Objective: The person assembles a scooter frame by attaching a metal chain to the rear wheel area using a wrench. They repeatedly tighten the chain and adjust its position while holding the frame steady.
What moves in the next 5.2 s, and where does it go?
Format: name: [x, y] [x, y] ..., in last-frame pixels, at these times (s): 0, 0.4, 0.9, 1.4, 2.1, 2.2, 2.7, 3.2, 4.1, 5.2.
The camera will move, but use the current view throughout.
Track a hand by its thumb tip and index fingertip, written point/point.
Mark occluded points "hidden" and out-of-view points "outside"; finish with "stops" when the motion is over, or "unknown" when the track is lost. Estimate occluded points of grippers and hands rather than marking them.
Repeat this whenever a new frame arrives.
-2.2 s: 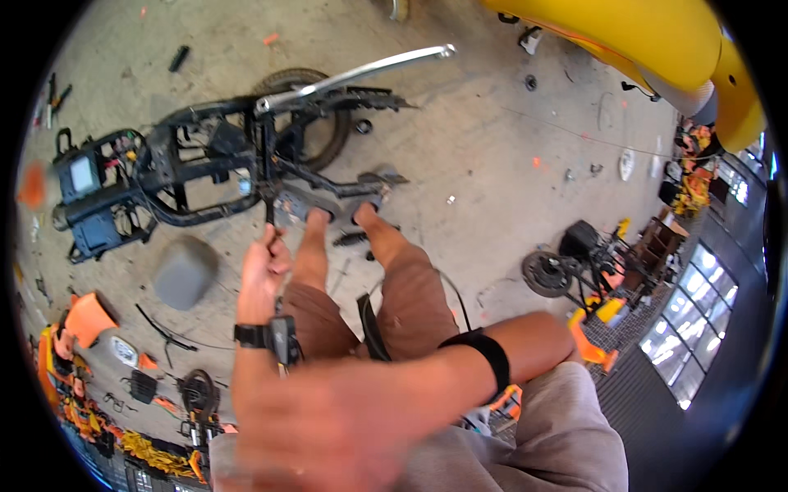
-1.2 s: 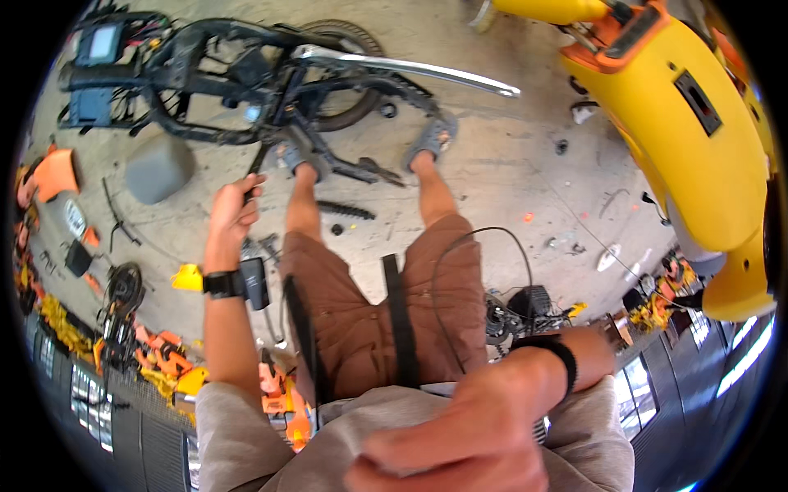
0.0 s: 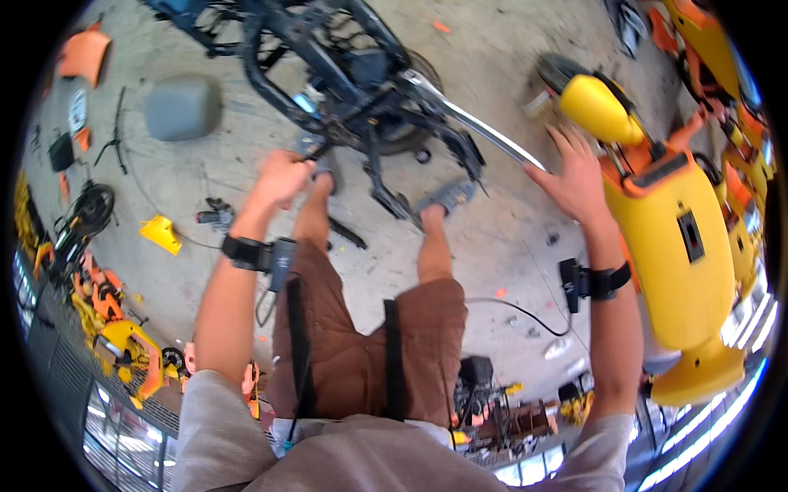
short dark metal wrench: [314, 154] [325, 156] [327, 149] [335, 155] [342, 212] [357, 217] [363, 187] [364, 167] [345, 152] [364, 180]
long silver wrench: [474, 122] [470, 137] [460, 148] [465, 145] [470, 145] [473, 145] [472, 145] [466, 147] [461, 148] [475, 148]
left hand: [314, 163]/[311, 176] [321, 163]/[316, 177] [317, 154]/[313, 172] [332, 177]/[318, 173] [343, 232]/[348, 227] [354, 239]/[366, 239] [368, 210]/[364, 213] [377, 183]/[376, 188] [353, 172]/[360, 174] [371, 203]/[361, 187]
right hand: [538, 165]/[548, 137] [516, 202]/[513, 180] [498, 225]/[497, 191] [497, 220]/[495, 189] [499, 222]/[497, 191] [501, 222]/[499, 191] [499, 222]/[498, 192] [494, 225]/[493, 194] [492, 226]/[491, 194] [499, 222]/[496, 195]

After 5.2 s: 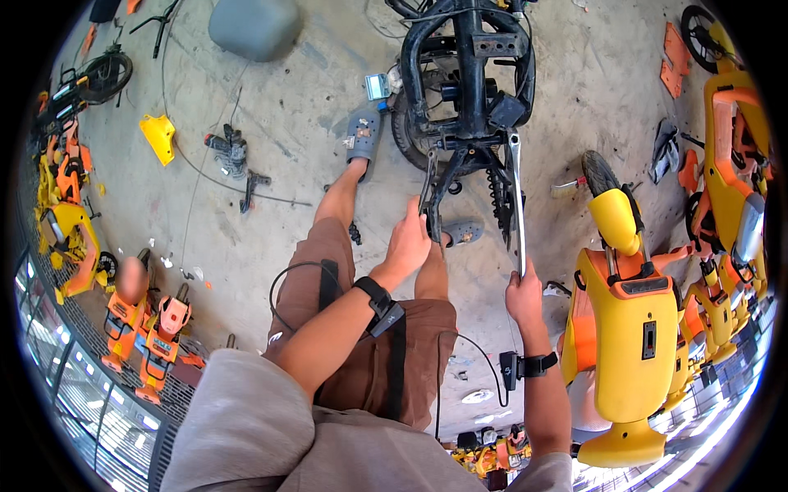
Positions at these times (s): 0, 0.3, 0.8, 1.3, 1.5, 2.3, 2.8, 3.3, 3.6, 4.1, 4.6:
short dark metal wrench: [426, 189] [431, 185] [432, 172] [431, 168] [433, 163] [401, 168] [432, 191] [430, 178] [431, 171] [435, 166] [426, 156]
left hand: [424, 213]/[419, 194] [430, 213]/[424, 192] [439, 192]/[435, 188] [439, 179]/[432, 188] [442, 177]/[443, 183] [397, 186]/[393, 195] [429, 206]/[428, 209] [432, 196]/[430, 198] [434, 190]/[432, 193] [446, 184]/[440, 189] [428, 167]/[431, 172]

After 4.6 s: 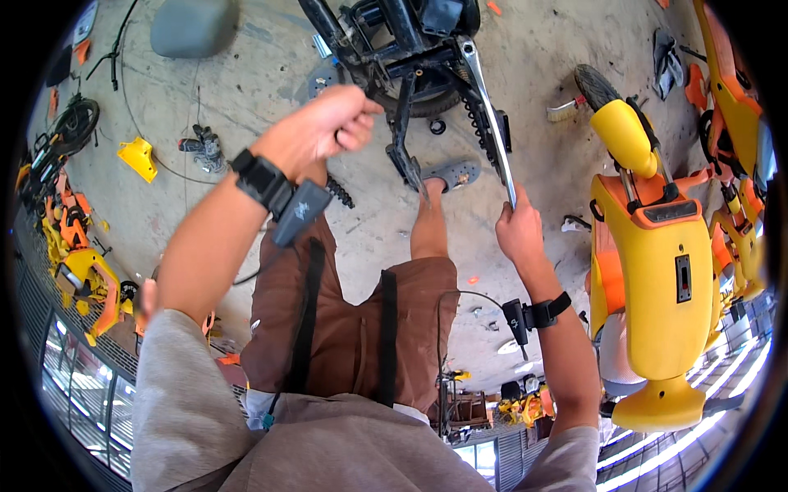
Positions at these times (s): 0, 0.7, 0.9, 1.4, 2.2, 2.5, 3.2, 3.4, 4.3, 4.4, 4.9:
short dark metal wrench: [368, 95] [388, 117] [389, 111] [381, 99] [393, 125] [396, 122] [391, 123] [389, 110] [367, 104] [363, 102] [341, 119]
left hand: [373, 106]/[381, 111] [388, 136]/[390, 142] [395, 125]/[394, 130] [394, 114]/[392, 121] [396, 140]/[396, 146] [402, 139]/[400, 140] [400, 138]/[398, 142] [399, 125]/[397, 131] [371, 118]/[378, 125] [368, 119]/[374, 127] [352, 135]/[356, 145]

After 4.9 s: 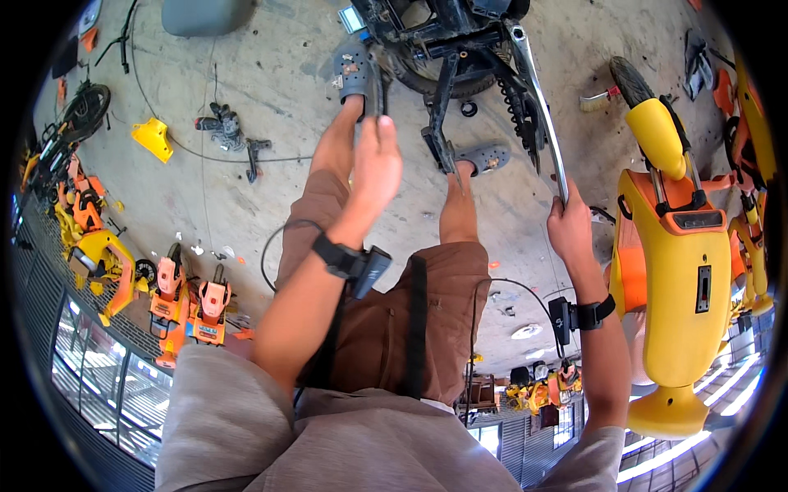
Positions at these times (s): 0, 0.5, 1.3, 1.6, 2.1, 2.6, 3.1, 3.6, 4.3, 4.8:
short dark metal wrench: [376, 98] [428, 95] [399, 85] [369, 74] [424, 97] [423, 89] [421, 87] [428, 80] [392, 77] [400, 98]
left hand: [388, 116]/[390, 127] [438, 113]/[435, 126] [411, 85]/[416, 98] [366, 99]/[364, 120] [433, 113]/[432, 131] [439, 96]/[439, 118] [430, 100]/[430, 124] [438, 91]/[443, 112] [427, 69]/[430, 79] [392, 122]/[397, 136]

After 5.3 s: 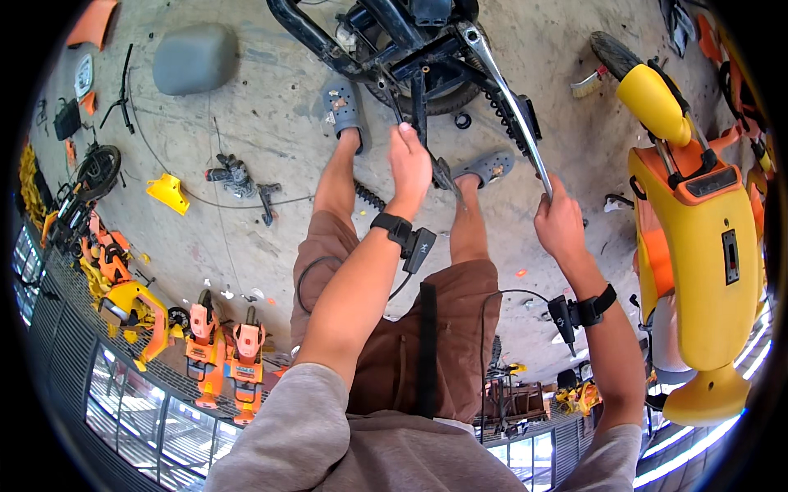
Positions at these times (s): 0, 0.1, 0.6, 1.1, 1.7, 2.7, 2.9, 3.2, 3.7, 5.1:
short dark metal wrench: [396, 112] [400, 111] [373, 105] [361, 125] [407, 125] [368, 115] [363, 125] [401, 126] [402, 108] [387, 97]
left hand: [405, 126]/[413, 137] [409, 121]/[421, 135] [383, 97]/[398, 111] [367, 143]/[383, 161] [416, 142]/[419, 153] [361, 134]/[370, 155] [366, 148]/[379, 173] [406, 142]/[414, 156] [413, 116]/[426, 134] [392, 85]/[399, 97]

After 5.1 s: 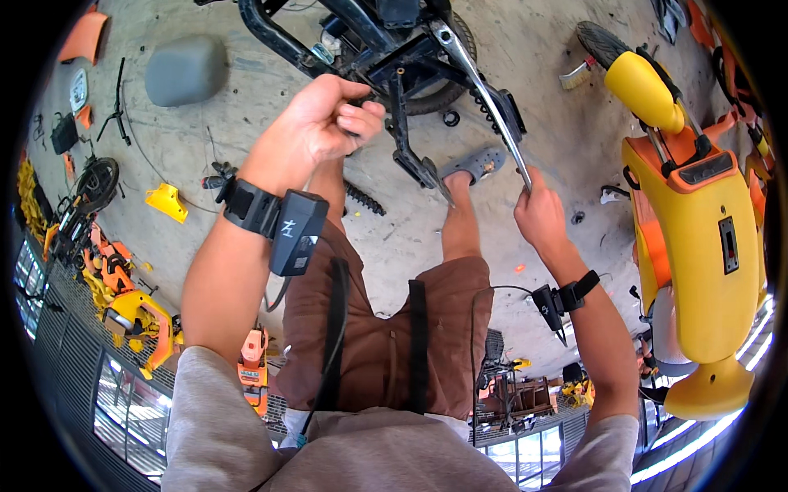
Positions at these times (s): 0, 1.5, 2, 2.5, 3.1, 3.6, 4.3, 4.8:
short dark metal wrench: [362, 100] [377, 115] [347, 117] [357, 129] [377, 113] [342, 123] [383, 126] [380, 124]
left hand: [367, 88]/[373, 99] [387, 127]/[400, 140] [352, 107]/[368, 118] [361, 152]/[375, 167] [387, 125]/[394, 138] [345, 112]/[364, 125] [389, 142]/[397, 154] [387, 142]/[393, 153]

